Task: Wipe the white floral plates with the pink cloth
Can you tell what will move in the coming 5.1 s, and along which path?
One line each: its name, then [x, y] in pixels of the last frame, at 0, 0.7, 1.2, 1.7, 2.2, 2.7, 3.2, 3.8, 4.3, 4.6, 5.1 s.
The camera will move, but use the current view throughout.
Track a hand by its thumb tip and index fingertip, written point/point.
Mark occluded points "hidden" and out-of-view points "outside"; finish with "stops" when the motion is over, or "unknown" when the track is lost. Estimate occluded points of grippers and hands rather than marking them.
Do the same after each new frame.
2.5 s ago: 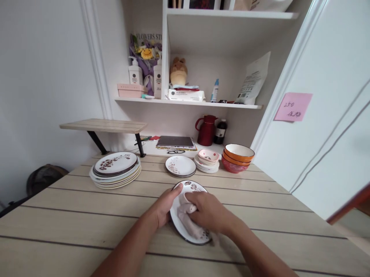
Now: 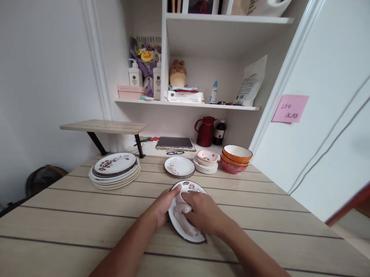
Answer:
white floral plate with dark rim: [190, 212] [190, 211] [190, 210] [190, 206] [187, 203] [188, 202] [186, 204] [186, 200] [186, 204] [186, 204] [185, 202]
pink cloth: [184, 217] [188, 222] [192, 215] [186, 200] [181, 199] [193, 187] [181, 184] [171, 218] [195, 188] [190, 188] [180, 190]
left hand: [183, 185]/[189, 190] [183, 186]/[190, 191] [183, 186]/[189, 191] [183, 185]/[188, 188] [175, 180]/[188, 188] [173, 181]/[184, 185] [171, 183]/[183, 184] [165, 184]/[186, 188] [170, 184]/[182, 184] [172, 185]/[182, 185] [175, 185]/[182, 183]
right hand: [190, 211]/[185, 211] [195, 219]/[191, 219] [199, 212]/[195, 211] [193, 199]/[190, 193] [184, 202]/[181, 197] [195, 188]/[192, 189] [181, 188]/[181, 184] [176, 225]/[168, 222] [203, 192]/[196, 189] [196, 196]/[190, 188] [180, 197]/[177, 196]

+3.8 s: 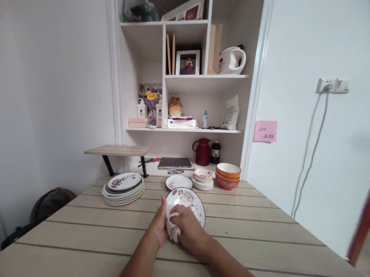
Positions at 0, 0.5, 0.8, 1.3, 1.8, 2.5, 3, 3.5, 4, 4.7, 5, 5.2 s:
pink cloth: [173, 227] [193, 202] [189, 201] [180, 203] [187, 200] [179, 205] [187, 218] [179, 201] [187, 198] [195, 219] [186, 221] [176, 214]
left hand: [168, 196]/[186, 201] [172, 197]/[183, 198] [173, 197]/[183, 199] [176, 197]/[182, 198] [171, 196]/[180, 197] [175, 197]/[183, 198] [173, 197]/[182, 199] [174, 195]/[184, 199] [173, 196]/[185, 199] stops
right hand: [177, 233]/[170, 231] [200, 205]/[194, 203] [194, 209]/[189, 201] [180, 209]/[179, 209] [191, 206]/[188, 206] [181, 212]/[180, 210] [191, 226]/[189, 223] [180, 206]/[177, 205] [190, 201]/[189, 202] [200, 218]/[196, 217] [192, 227]/[189, 226] [181, 221]/[179, 222]

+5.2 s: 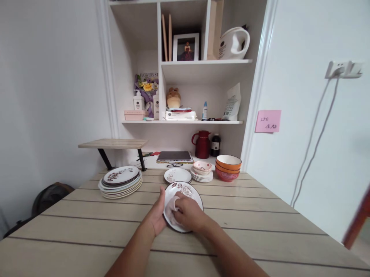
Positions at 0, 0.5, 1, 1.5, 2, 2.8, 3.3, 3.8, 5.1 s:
pink cloth: [173, 207] [190, 195] [175, 206] [190, 203] [174, 204] [187, 226] [182, 200] [196, 230] [174, 196]
right hand: [178, 213]/[175, 214] [194, 196]/[191, 197] [180, 209]/[178, 211] [193, 201]/[191, 201] [174, 207]/[172, 207] [188, 220]/[188, 219] [184, 195]/[182, 196] [197, 222]/[193, 221] [171, 203]/[174, 203]

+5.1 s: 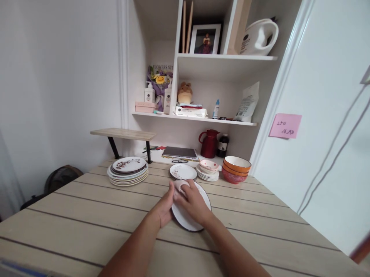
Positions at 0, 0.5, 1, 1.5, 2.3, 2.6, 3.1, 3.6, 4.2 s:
pink cloth: [180, 190] [180, 187] [194, 198] [183, 190] [184, 194] [196, 203] [183, 209] [194, 209] [187, 194]
right hand: [177, 196]/[180, 197] [181, 195]/[179, 193] [201, 204]/[196, 203] [187, 197]/[183, 196] [184, 196]/[185, 197] [196, 198]/[198, 198] [180, 209]/[184, 208] [194, 206]/[196, 204] [187, 191]/[188, 193]

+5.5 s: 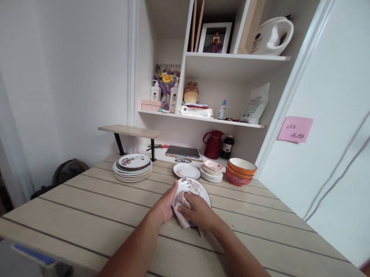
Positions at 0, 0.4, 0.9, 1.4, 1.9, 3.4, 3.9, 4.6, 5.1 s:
pink cloth: [182, 209] [189, 195] [184, 207] [193, 201] [183, 203] [185, 204] [197, 202] [193, 202] [185, 199]
right hand: [182, 210]/[184, 209] [190, 191]/[192, 192] [183, 206]/[186, 205] [193, 196]/[195, 196] [182, 201]/[186, 202] [190, 206]/[190, 207] [200, 199]/[201, 200] [195, 199]/[198, 201] [184, 198]/[187, 199]

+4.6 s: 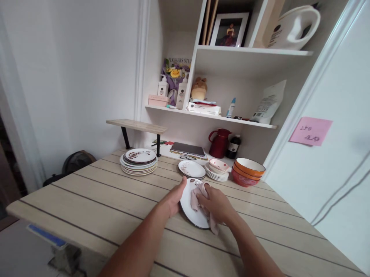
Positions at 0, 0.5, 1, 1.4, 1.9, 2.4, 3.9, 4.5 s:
pink cloth: [199, 199] [190, 194] [193, 201] [194, 185] [203, 218] [199, 188] [190, 197] [204, 199]
right hand: [201, 195]/[204, 198] [190, 194]/[192, 195] [194, 202]/[195, 201] [196, 184]/[196, 186] [211, 222]/[205, 217] [201, 188]/[202, 189] [190, 199]/[192, 195] [207, 199]/[206, 194]

